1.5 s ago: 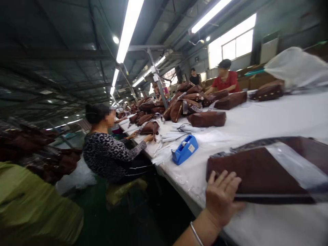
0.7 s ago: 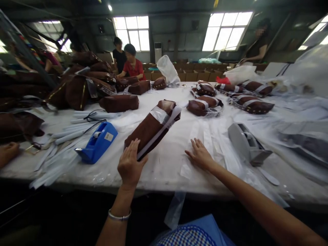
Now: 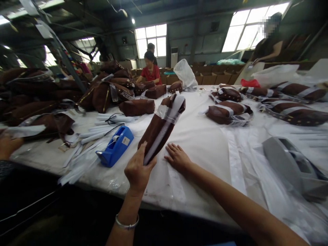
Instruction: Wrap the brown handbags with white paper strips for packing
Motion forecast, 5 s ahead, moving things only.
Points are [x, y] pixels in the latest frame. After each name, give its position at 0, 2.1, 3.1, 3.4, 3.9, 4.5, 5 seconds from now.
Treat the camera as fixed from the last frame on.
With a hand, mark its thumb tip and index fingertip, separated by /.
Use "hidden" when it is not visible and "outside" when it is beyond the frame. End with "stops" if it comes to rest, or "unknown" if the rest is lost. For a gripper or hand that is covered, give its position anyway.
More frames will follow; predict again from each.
brown leather handbag: [161, 128] [188, 163] [186, 165] [190, 161] [189, 164] [189, 161] [190, 161]
white paper strip: [175, 179] [157, 139] [160, 146] [169, 168] [170, 171] [169, 165] [169, 165]
left hand: [153, 154]/[145, 142] [180, 186]/[186, 180] unknown
right hand: [165, 156]/[166, 147] [163, 144]/[167, 141] [161, 147]/[151, 143] [175, 185]/[161, 178] [180, 193]/[169, 185] [175, 189]/[171, 178] [181, 188]/[173, 183]

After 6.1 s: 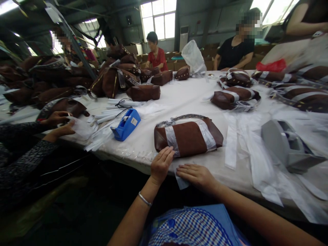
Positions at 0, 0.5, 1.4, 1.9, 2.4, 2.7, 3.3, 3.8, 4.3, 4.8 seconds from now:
left hand: [171, 156]/[175, 151] [170, 157]/[172, 152] [167, 156]/[173, 143] [169, 155]/[173, 143] unknown
right hand: [185, 176]/[176, 173] [177, 147]/[171, 148] [188, 135]/[187, 133] [302, 142]/[301, 149] outside/[327, 147] [323, 168]/[310, 169] [314, 174]/[291, 167] [191, 159]/[189, 159] [172, 143]/[175, 142] [170, 133]/[172, 127]

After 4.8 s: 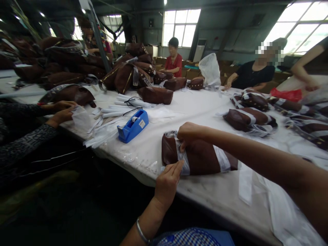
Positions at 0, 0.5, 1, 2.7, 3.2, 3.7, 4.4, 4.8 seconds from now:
brown leather handbag: [156, 96] [156, 96] [156, 96] [156, 96] [161, 93] [169, 95] [196, 170] [198, 172]
left hand: [178, 173]/[184, 160] [181, 174]/[191, 168] [179, 154]/[171, 141] [159, 101]/[153, 91] [154, 93]/[154, 91] [149, 96]/[148, 96] [166, 136]/[166, 134] [193, 180]/[208, 165]
right hand: [181, 147]/[184, 140] [185, 160]/[182, 144] [222, 144]/[227, 139] unknown

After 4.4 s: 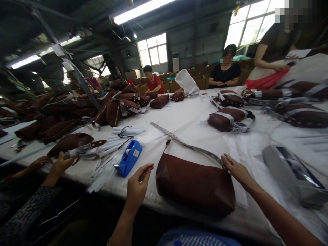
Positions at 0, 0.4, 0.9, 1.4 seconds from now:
brown leather handbag: [195, 183] [193, 187] [155, 160] [156, 168]
left hand: [151, 169]/[152, 164] [186, 200]/[193, 183] [176, 161]/[177, 155] [155, 148]/[150, 141]
right hand: [221, 158]/[222, 156] [217, 166]/[218, 171] [201, 161]/[197, 160] [201, 159]/[200, 154]

